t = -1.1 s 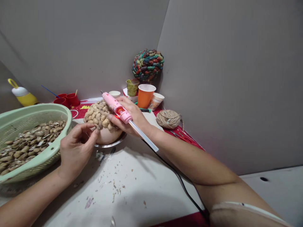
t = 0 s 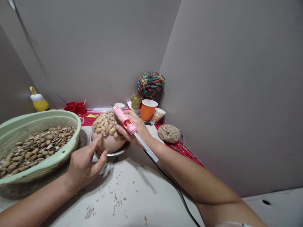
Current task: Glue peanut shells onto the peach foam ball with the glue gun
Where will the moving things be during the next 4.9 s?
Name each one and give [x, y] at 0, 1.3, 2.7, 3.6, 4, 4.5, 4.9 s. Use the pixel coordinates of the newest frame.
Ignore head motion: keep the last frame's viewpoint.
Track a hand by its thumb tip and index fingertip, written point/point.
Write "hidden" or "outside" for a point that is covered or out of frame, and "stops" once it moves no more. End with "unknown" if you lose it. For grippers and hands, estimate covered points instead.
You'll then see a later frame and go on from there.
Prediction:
pink hot glue gun: [125, 120] [124, 120] [123, 122] [120, 119] [106, 123] [107, 125] [109, 125]
peach foam ball partly covered in shells: [110, 131] [110, 131] [110, 132] [108, 133] [105, 136] stops
left hand: [103, 151]/[105, 135] [104, 135]/[99, 119] [104, 134]/[99, 120] [105, 135]/[97, 125] [105, 137]/[98, 124] [104, 141]/[100, 125] [104, 139]/[101, 124]
right hand: [115, 126]/[120, 125] [112, 127]/[119, 126] [113, 129]/[119, 127] [107, 129]/[113, 124] [102, 138]/[105, 129] [105, 137]/[106, 128] [105, 137]/[107, 129]

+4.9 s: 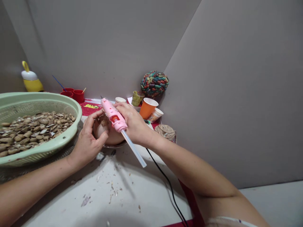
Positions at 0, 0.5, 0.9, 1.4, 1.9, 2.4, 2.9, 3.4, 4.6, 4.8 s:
pink hot glue gun: [114, 115] [129, 115] [120, 120] [119, 121] [119, 122] [119, 123] [132, 121] [165, 141] [149, 158] [147, 156]
peach foam ball partly covered in shells: [108, 127] [111, 125] [109, 125] [109, 125] [108, 126] [108, 126] [112, 125] [116, 121] stops
left hand: [107, 129]/[105, 114] [107, 129]/[104, 113] [106, 129]/[104, 113] [106, 126]/[103, 113] [107, 127]/[104, 113] [104, 131]/[105, 115] [99, 128]/[101, 113] [113, 185]/[130, 174] unknown
right hand: [109, 127]/[111, 119] [116, 124]/[122, 120] [108, 128]/[115, 122] [112, 128]/[115, 123] [114, 129]/[115, 123] [110, 129]/[115, 123] [117, 127]/[122, 121] [144, 141]/[144, 135] [139, 165]/[145, 166] [138, 166]/[145, 167]

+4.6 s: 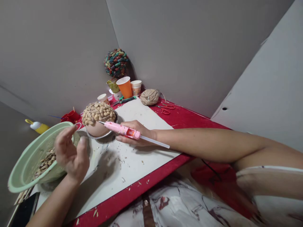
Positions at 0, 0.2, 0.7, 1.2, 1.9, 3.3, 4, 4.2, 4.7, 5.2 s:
pink hot glue gun: [123, 130] [121, 130] [120, 132] [117, 121] [114, 126] [113, 129] [115, 127] [116, 126] [119, 122] [113, 129]
right hand: [115, 139]/[125, 137] [116, 139]/[125, 137] [115, 141]/[122, 138] [109, 129]/[115, 130] [106, 133]/[111, 134] [105, 135]/[116, 135] [107, 134]/[117, 134] [108, 133]/[115, 134] [110, 128]/[121, 130] [103, 141]/[101, 136]

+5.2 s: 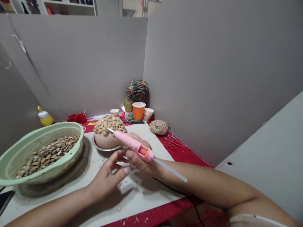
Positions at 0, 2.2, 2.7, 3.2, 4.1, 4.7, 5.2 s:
pink hot glue gun: [134, 146] [124, 155] [122, 154] [126, 151] [146, 127] [142, 133] [142, 132]
left hand: [129, 168]/[131, 156] [135, 179]/[134, 177] [134, 178]/[133, 176] [134, 179]/[135, 177] [107, 180]/[103, 160] outside/[124, 210] [64, 165]/[64, 163]

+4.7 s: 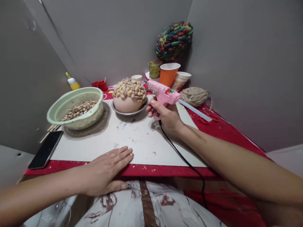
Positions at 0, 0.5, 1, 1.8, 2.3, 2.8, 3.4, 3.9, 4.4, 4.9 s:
pink hot glue gun: [163, 94] [164, 93] [161, 99] [162, 97] [164, 95] [163, 95] [161, 95] [161, 95] [170, 95] [167, 98]
left hand: [126, 187]/[134, 158] [85, 117]/[86, 117] [86, 108]/[86, 107] [82, 107]/[85, 117] [70, 100]/[71, 97] [63, 100]/[58, 102] [69, 90]/[67, 107] [74, 87]/[80, 96] [73, 105]/[74, 104] [87, 112]/[89, 113]

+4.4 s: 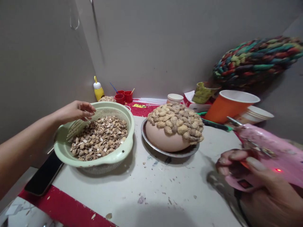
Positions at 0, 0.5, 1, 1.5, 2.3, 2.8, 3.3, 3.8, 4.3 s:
pink hot glue gun: [275, 158] [265, 160] [276, 165] [282, 180] [245, 171] [242, 171] [242, 174] [235, 175] [234, 174]
peanut shell: hidden hidden [111, 114] [191, 174] hidden hidden hidden hidden hidden
left hand: [94, 116]/[95, 113] [108, 128]/[109, 128] [111, 117]/[109, 109] [200, 186]/[182, 169] [90, 115]/[89, 112] [78, 117]/[86, 107] [95, 118]/[94, 115] [96, 120]/[96, 116] [89, 113]/[87, 110]
right hand: [236, 155]/[229, 160] [224, 158]/[222, 160] [232, 160]/[220, 163] [240, 179]/[220, 181] [211, 168]/[203, 175] [206, 167]/[202, 176] [208, 170]/[204, 178] [203, 173]/[204, 181] [202, 173]/[202, 181]

